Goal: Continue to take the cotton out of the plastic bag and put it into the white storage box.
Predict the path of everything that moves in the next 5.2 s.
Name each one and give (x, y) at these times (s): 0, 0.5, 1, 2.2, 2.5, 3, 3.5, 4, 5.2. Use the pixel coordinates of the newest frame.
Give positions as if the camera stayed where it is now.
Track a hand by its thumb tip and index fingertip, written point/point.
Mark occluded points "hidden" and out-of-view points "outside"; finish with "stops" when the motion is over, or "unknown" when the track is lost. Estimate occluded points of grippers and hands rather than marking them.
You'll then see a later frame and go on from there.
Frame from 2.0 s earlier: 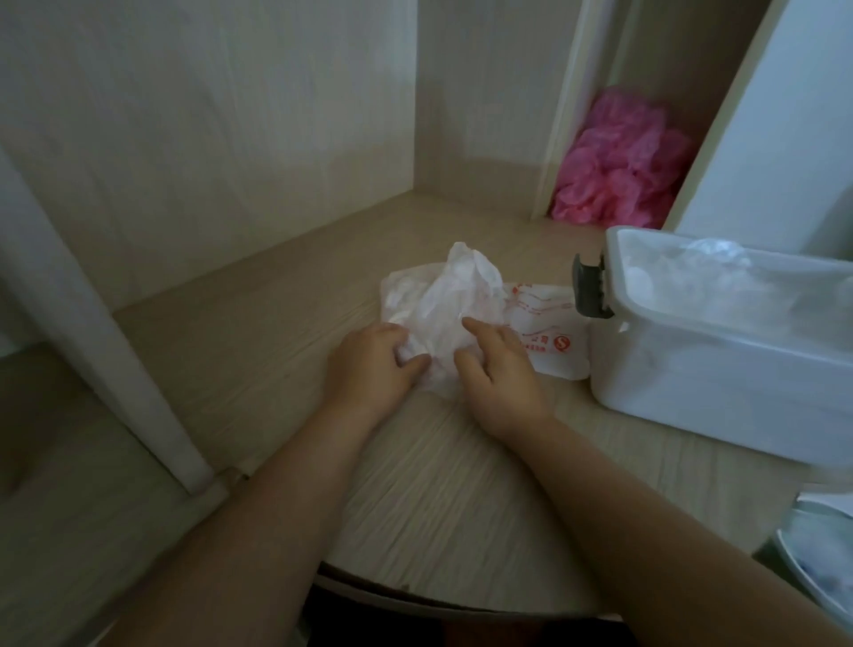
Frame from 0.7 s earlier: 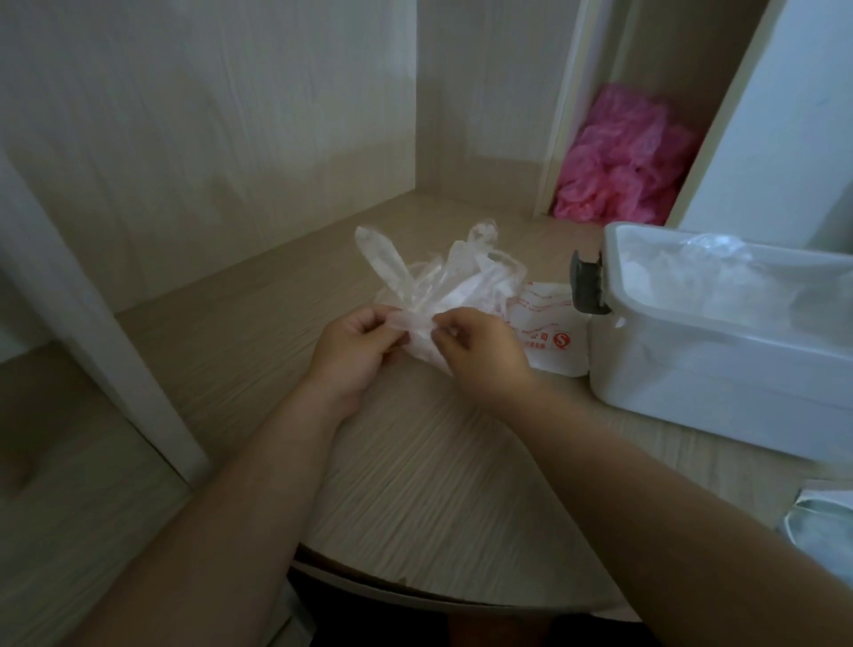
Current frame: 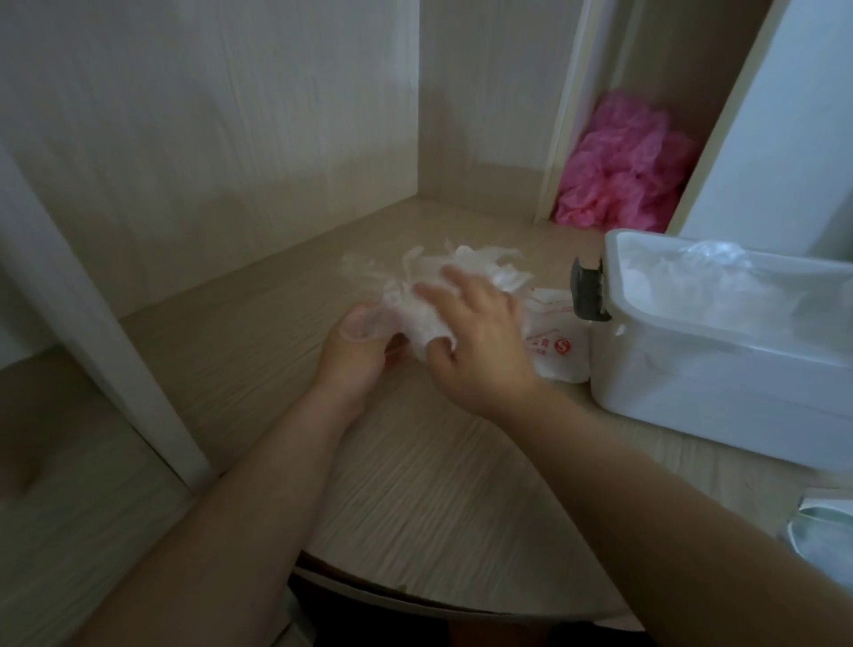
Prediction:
clear plastic glove: (407, 296) (384, 196) (542, 197) (754, 316) (718, 320) hidden hidden hidden hidden
clear plastic glove: hidden hidden hidden hidden hidden hidden (461, 311) (458, 326) (465, 265)
left hand: (409, 308)/(417, 313) (379, 204)/(397, 203) (549, 198)/(564, 183) (691, 338)/(700, 320) (652, 331)/(667, 342) (612, 215)/(644, 201) (449, 359)/(437, 325) (434, 352)/(433, 347) (398, 166)/(473, 197)
right hand: (440, 327)/(427, 275) (442, 253)/(445, 248) (589, 209)/(593, 195) (799, 330)/(775, 291) (764, 363)/(742, 355) (687, 236)/(668, 216) (479, 352)/(476, 306) (471, 364)/(480, 322) (538, 264)/(556, 201)

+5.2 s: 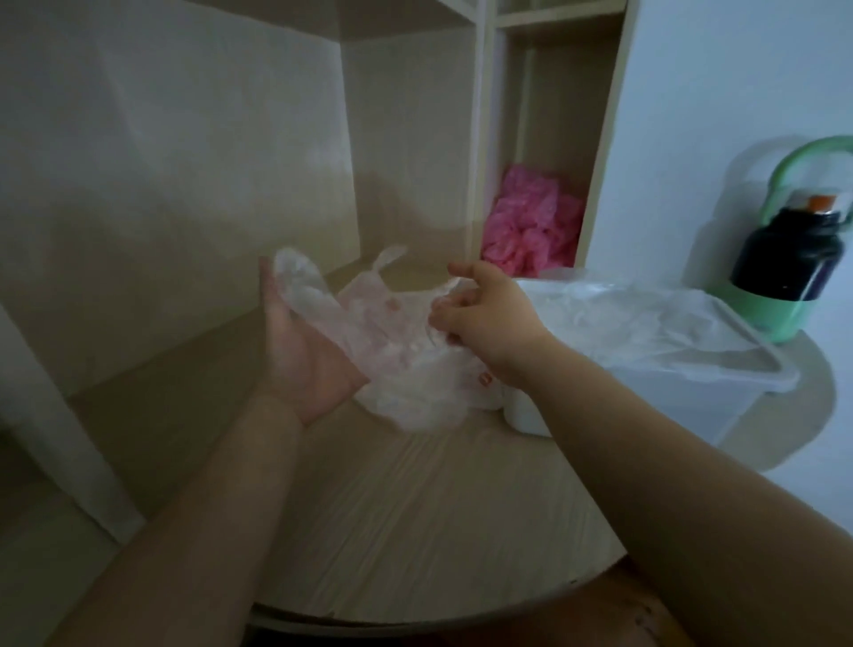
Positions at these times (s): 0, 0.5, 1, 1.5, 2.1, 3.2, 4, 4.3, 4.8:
clear plastic glove: (371, 320) (537, 243) (639, 317) (608, 338) (618, 329) (609, 338) (622, 337) (605, 338) (629, 335)
left hand: (300, 252)/(377, 266) (491, 264)/(495, 254) (616, 301)/(616, 289) (567, 357)/(577, 353) (572, 323)/(567, 323) (568, 377)/(562, 385) (600, 354)/(566, 364) (569, 353)/(560, 367) (659, 309)/(651, 274)
right hand: (432, 314)/(445, 263) (606, 258)/(661, 211) (667, 288)/(705, 207) (650, 362)/(632, 357) (658, 278)/(634, 278) (640, 317)/(630, 298) (655, 347)/(620, 339) (648, 331)/(631, 340) (649, 365)/(639, 378)

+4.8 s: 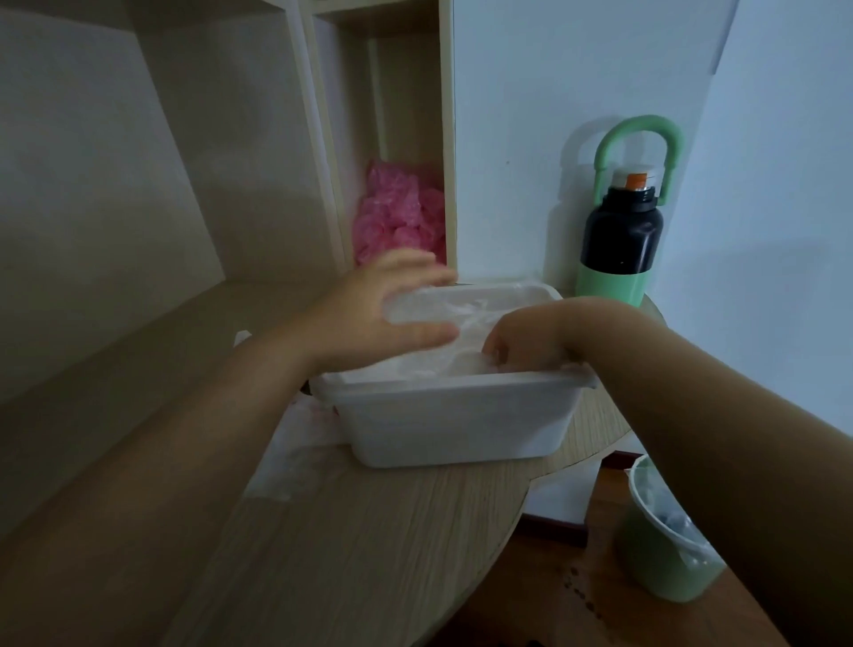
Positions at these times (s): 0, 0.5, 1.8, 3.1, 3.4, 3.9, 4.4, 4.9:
clear plastic glove: hidden hidden hidden (214, 432) (178, 417) (174, 441) (43, 367) (73, 355)
left hand: (465, 320)/(463, 280) (437, 377)/(428, 383) (353, 296)/(368, 287) (201, 436)/(203, 443) (149, 408)/(153, 406) (124, 403)/(110, 406) (58, 398)/(27, 381) (83, 383)/(102, 369)
right hand: (486, 371)/(479, 386) (458, 280)/(459, 267) (507, 244)/(489, 234) (246, 439)/(251, 390) (164, 473)/(208, 414) (235, 427)/(219, 423) (154, 412)/(172, 359) (184, 361)/(225, 304)

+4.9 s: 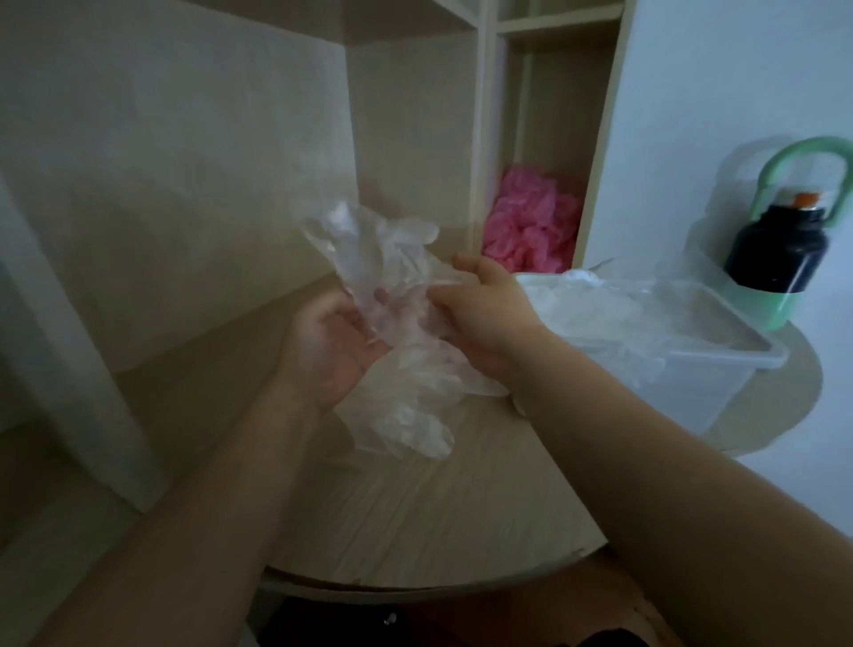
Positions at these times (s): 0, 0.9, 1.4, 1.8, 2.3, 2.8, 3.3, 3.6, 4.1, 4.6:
clear plastic glove: (386, 273) (658, 309) (629, 312) (611, 324) (640, 307) (622, 316) (623, 310) (622, 318) (616, 331) (617, 325)
left hand: (375, 297)/(396, 288) (623, 304)/(601, 328) (570, 341)/(586, 339) (570, 369)/(558, 368) (641, 298)/(634, 284) (599, 338)/(579, 344) (599, 336)/(611, 244) (593, 326)/(622, 252) (598, 335)/(590, 350) (578, 351)/(578, 358)
right hand: (430, 296)/(449, 260) (679, 288)/(674, 249) (649, 346)/(638, 347) (645, 369)/(645, 379) (642, 317)/(634, 279) (637, 293)/(621, 291) (656, 275)/(641, 270) (651, 305)/(630, 309) (643, 364)/(631, 366) (642, 306)/(627, 305)

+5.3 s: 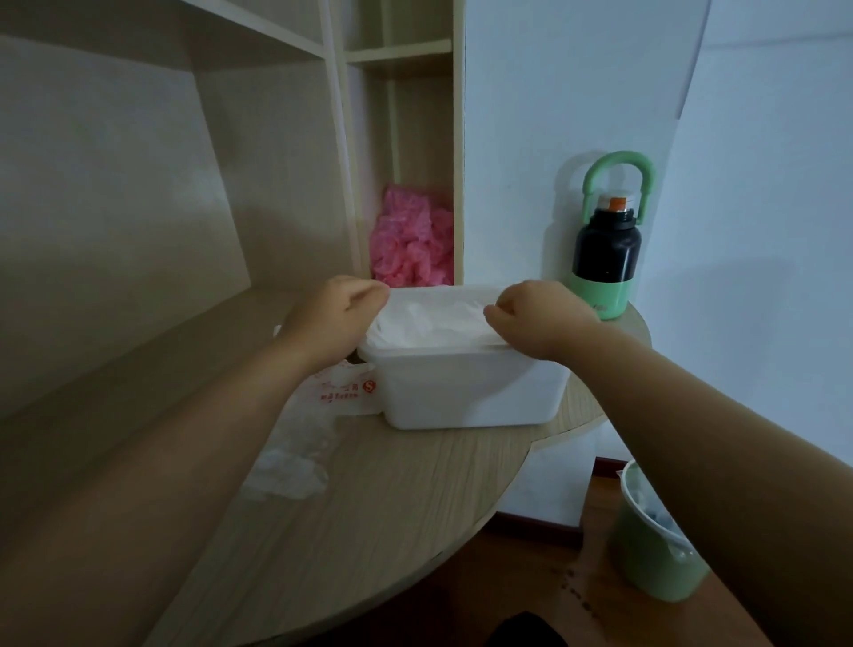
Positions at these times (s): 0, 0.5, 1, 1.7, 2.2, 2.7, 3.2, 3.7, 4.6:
clear plastic glove: hidden (264, 444) (221, 382) (216, 318) (264, 286) (426, 245) (475, 296) stops
left hand: (385, 286)/(390, 296) (288, 331)/(297, 313) (191, 350)/(212, 348) (201, 317)/(209, 309) (312, 271)/(217, 200) (402, 219)/(398, 234) (406, 238)/(395, 210) (466, 310)/(467, 304) (416, 274)/(421, 269)
right hand: (490, 301)/(510, 332) (347, 306)/(359, 326) (264, 373)/(279, 367) (272, 317)/(270, 324) (341, 263)/(364, 277) (471, 225)/(476, 231) (543, 253)/(545, 232) (515, 298)/(521, 288) (480, 282)/(483, 276)

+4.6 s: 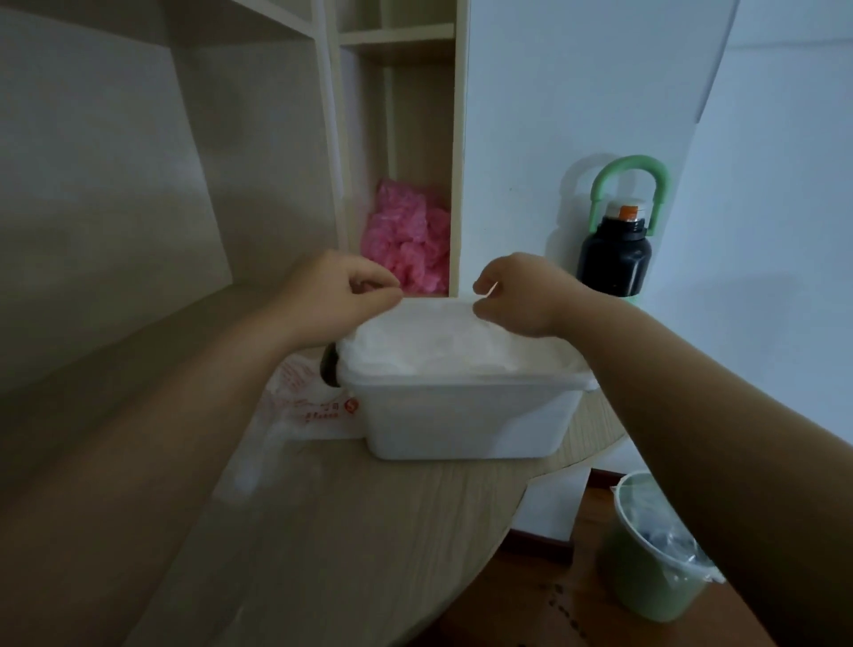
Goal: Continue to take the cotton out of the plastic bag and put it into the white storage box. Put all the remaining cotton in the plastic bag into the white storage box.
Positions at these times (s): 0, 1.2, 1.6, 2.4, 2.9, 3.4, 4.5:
clear plastic glove: hidden (218, 419) (259, 308) (471, 336) (461, 344) (468, 356) hidden
clear plastic glove: hidden hidden (273, 466) (273, 466) (273, 466) (266, 467) (290, 366)
left hand: (404, 289)/(410, 283) (181, 373)/(149, 338) (243, 300)/(243, 287) (440, 328)/(436, 342) (436, 358)/(434, 339) (291, 482)/(288, 439) (207, 329)/(210, 336)
right hand: (477, 300)/(481, 291) (229, 431)/(229, 423) (282, 328)/(285, 319) (510, 305)/(508, 268) (483, 357)/(481, 325) (309, 360)/(302, 339) (271, 377)/(287, 314)

